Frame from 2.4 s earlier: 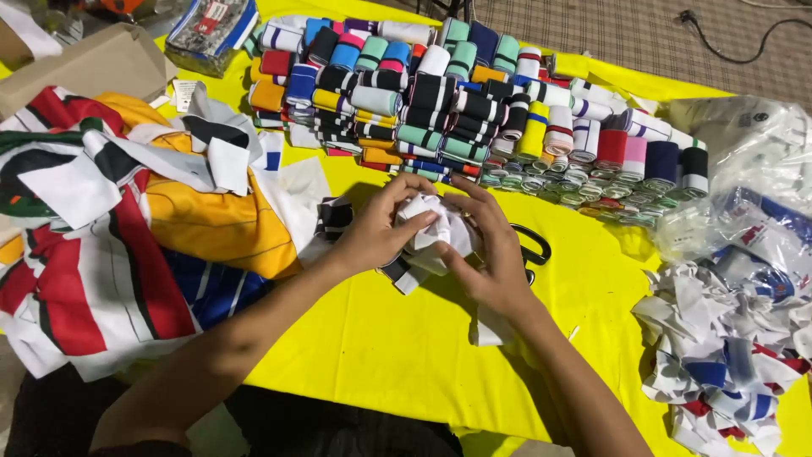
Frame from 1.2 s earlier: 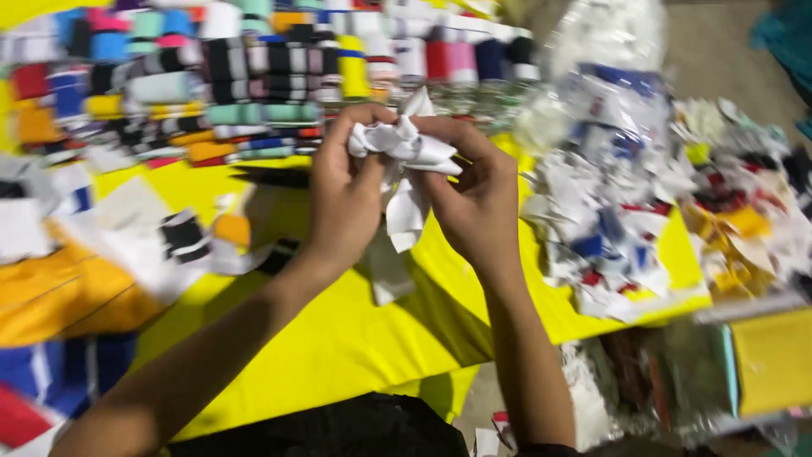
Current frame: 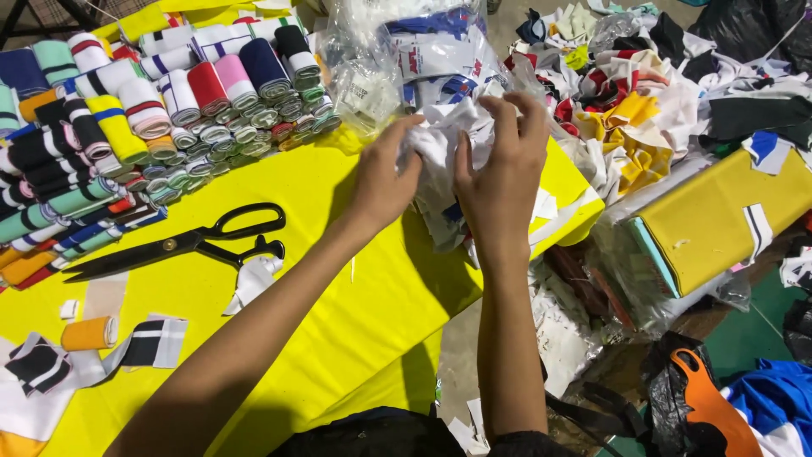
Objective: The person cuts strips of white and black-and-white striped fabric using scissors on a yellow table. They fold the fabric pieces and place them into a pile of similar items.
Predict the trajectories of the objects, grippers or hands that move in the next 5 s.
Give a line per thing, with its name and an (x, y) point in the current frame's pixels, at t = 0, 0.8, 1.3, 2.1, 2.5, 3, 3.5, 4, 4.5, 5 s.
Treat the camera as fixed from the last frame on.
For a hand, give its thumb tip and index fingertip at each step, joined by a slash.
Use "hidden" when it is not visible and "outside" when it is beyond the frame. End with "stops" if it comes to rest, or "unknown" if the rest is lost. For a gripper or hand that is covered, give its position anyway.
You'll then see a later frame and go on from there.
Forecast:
bunch of white fabric scraps: (447, 142) (435, 148) (445, 149) (459, 145) (460, 165) stops
orange fabric roll: (89, 334) (89, 334) (89, 334) (89, 334) (89, 334) (89, 334) (89, 334) (86, 339) (55, 353) (99, 304)
black-and-white striped fabric strip: (96, 362) (96, 362) (96, 362) (96, 362) (96, 362) (96, 362) (70, 402) (91, 396) stops
black tailor scissors: (190, 241) (190, 241) (190, 241) (190, 241) (190, 241) (190, 241) (190, 241) (178, 242) (198, 227) (210, 225)
left hand: (415, 157)/(425, 125) (409, 174)/(401, 146) (435, 215)/(432, 168) (448, 225)/(449, 157) (434, 234)/(404, 158) (58, 329)/(72, 312) (60, 394)/(60, 393) (102, 339)/(106, 320) (57, 351)/(72, 331) (71, 294)/(78, 268)
right hand: (467, 127)/(484, 97) (453, 166)/(457, 145) (442, 165)/(451, 121) (445, 162)/(472, 139) (443, 155)/(474, 128) (149, 351)/(162, 321) (70, 404)/(106, 387) (194, 252)/(179, 235) (212, 249)/(185, 224) (154, 305)/(162, 292)

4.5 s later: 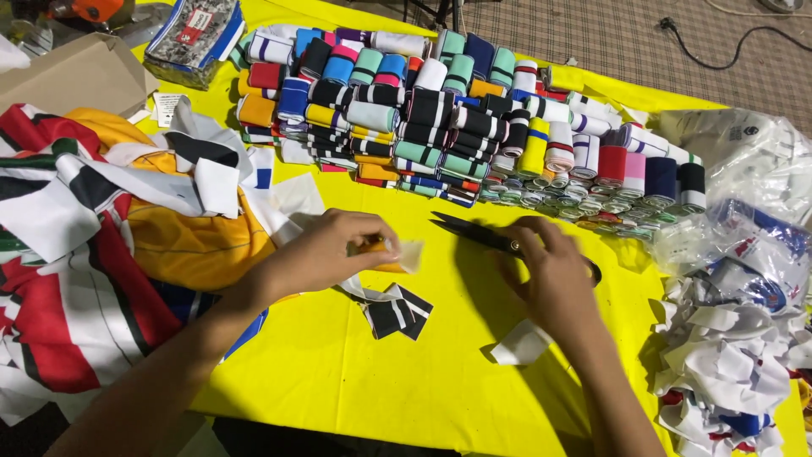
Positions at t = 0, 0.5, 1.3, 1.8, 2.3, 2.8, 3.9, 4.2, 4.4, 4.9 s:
orange fabric roll: (382, 256) (418, 243) (427, 260) (433, 245) (444, 242) (444, 250) (444, 242) (433, 243) stops
left hand: (391, 259)/(397, 249) (420, 228)/(427, 210) (418, 271)/(436, 220) (438, 263)/(452, 257) (435, 262)/(453, 260) (438, 264)/(446, 253) (440, 264)/(445, 262) (439, 247)/(446, 245) (435, 257)/(444, 255) (440, 260)/(454, 256)
right hand: (502, 264)/(504, 234) (447, 273)/(451, 266) (430, 273)/(430, 255) (449, 263)/(445, 256) (460, 253)/(453, 244) (443, 265)/(443, 247) (444, 252)/(451, 240) (444, 259)/(438, 251) (443, 265)/(447, 236) (445, 255)/(444, 251)

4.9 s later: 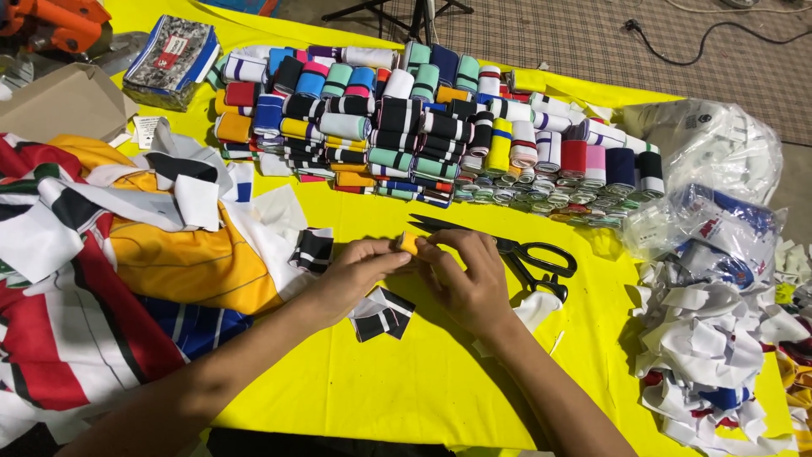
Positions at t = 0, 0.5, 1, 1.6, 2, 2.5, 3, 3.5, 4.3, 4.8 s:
orange fabric roll: (411, 244) (427, 230) (449, 72) (445, 84) (446, 86) stops
black-and-white striped fabric strip: (364, 306) (364, 306) (364, 306) (364, 306) (364, 306) (364, 306) (364, 306) (366, 296) (428, 253) (434, 249)
left hand: (416, 256)/(430, 253) (420, 238)/(427, 232) (444, 80)/(445, 64) (441, 87)/(448, 78) (439, 90)/(448, 77) (445, 95)/(450, 86) (430, 103)/(431, 102) (354, 289)/(351, 287) (400, 248)/(416, 217) (373, 220)/(388, 209)
right hand: (422, 252)/(419, 248) (431, 246)/(435, 225) (459, 76)/(455, 61) (457, 83)/(462, 77) (467, 92)/(461, 83) (477, 92)/(470, 86) (468, 124)/(470, 106) (389, 296)/(393, 295) (465, 233)/(446, 246) (493, 246)/(466, 259)

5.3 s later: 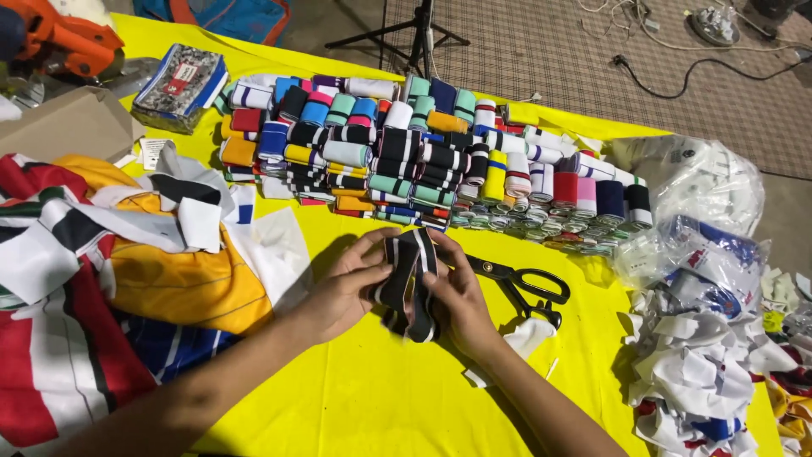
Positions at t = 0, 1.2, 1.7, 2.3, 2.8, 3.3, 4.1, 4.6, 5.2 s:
black-and-white striped fabric strip: (410, 279) (410, 264) (417, 261) (421, 256) (402, 261) (412, 269) stops
left hand: (393, 271)/(400, 232) (413, 304)/(405, 311) (368, 258)/(379, 241) (375, 255)/(385, 238) (395, 276)/(387, 234) (387, 255)/(397, 279) (412, 299)/(400, 308) (417, 300)/(418, 302) (402, 288)/(419, 288)
right hand: (425, 278)/(428, 236) (401, 257)/(412, 231) (444, 292)/(440, 261) (469, 317)/(461, 308) (416, 289)/(414, 289) (410, 300)/(415, 289) (430, 284)/(435, 267) (424, 295)/(427, 297) (424, 288)/(423, 286)

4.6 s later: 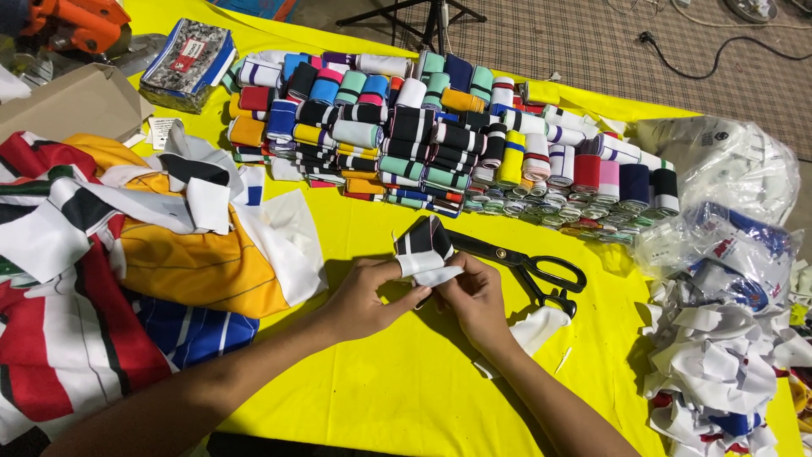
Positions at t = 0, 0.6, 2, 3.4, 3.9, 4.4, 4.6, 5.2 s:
black-and-white striped fabric strip: (426, 254) (423, 258) (399, 243) (402, 287) (400, 281) stops
left hand: (429, 283)/(429, 285) (413, 270)/(430, 271) (364, 168)/(390, 182) (405, 215)/(416, 230) (393, 235)/(409, 215) (389, 218)/(396, 210) (393, 223)/(402, 215) (403, 233)/(401, 211)
right hand: (435, 278)/(439, 281) (435, 271)/(435, 269) (416, 315)/(409, 300) (408, 249)/(417, 234) (413, 230)/(417, 214) (428, 227)/(415, 204) (412, 227)/(398, 211) (414, 228)/(412, 216)

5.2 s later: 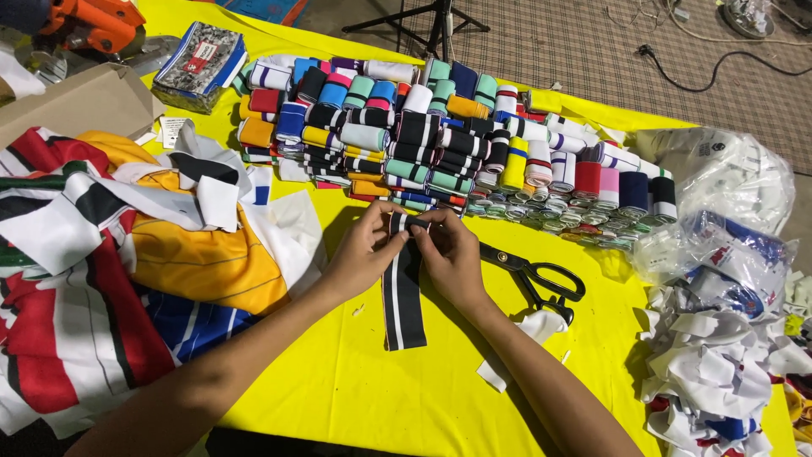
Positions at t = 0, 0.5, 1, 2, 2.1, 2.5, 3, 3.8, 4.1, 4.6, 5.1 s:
black-and-white striped fabric strip: (403, 279) (402, 280) (401, 279) (400, 268) (402, 269) (406, 268) (407, 258) (409, 256) (407, 255) (404, 245) (403, 245)
left hand: (406, 237)/(405, 216) (392, 237)/(402, 225) (388, 223)/(410, 222) (393, 236)/(406, 225) (393, 236)/(407, 226) (399, 231)/(411, 225) (403, 234)/(412, 212) (400, 237)/(418, 217) (405, 241)/(415, 221) (400, 231)/(406, 220) (402, 232)/(411, 216)

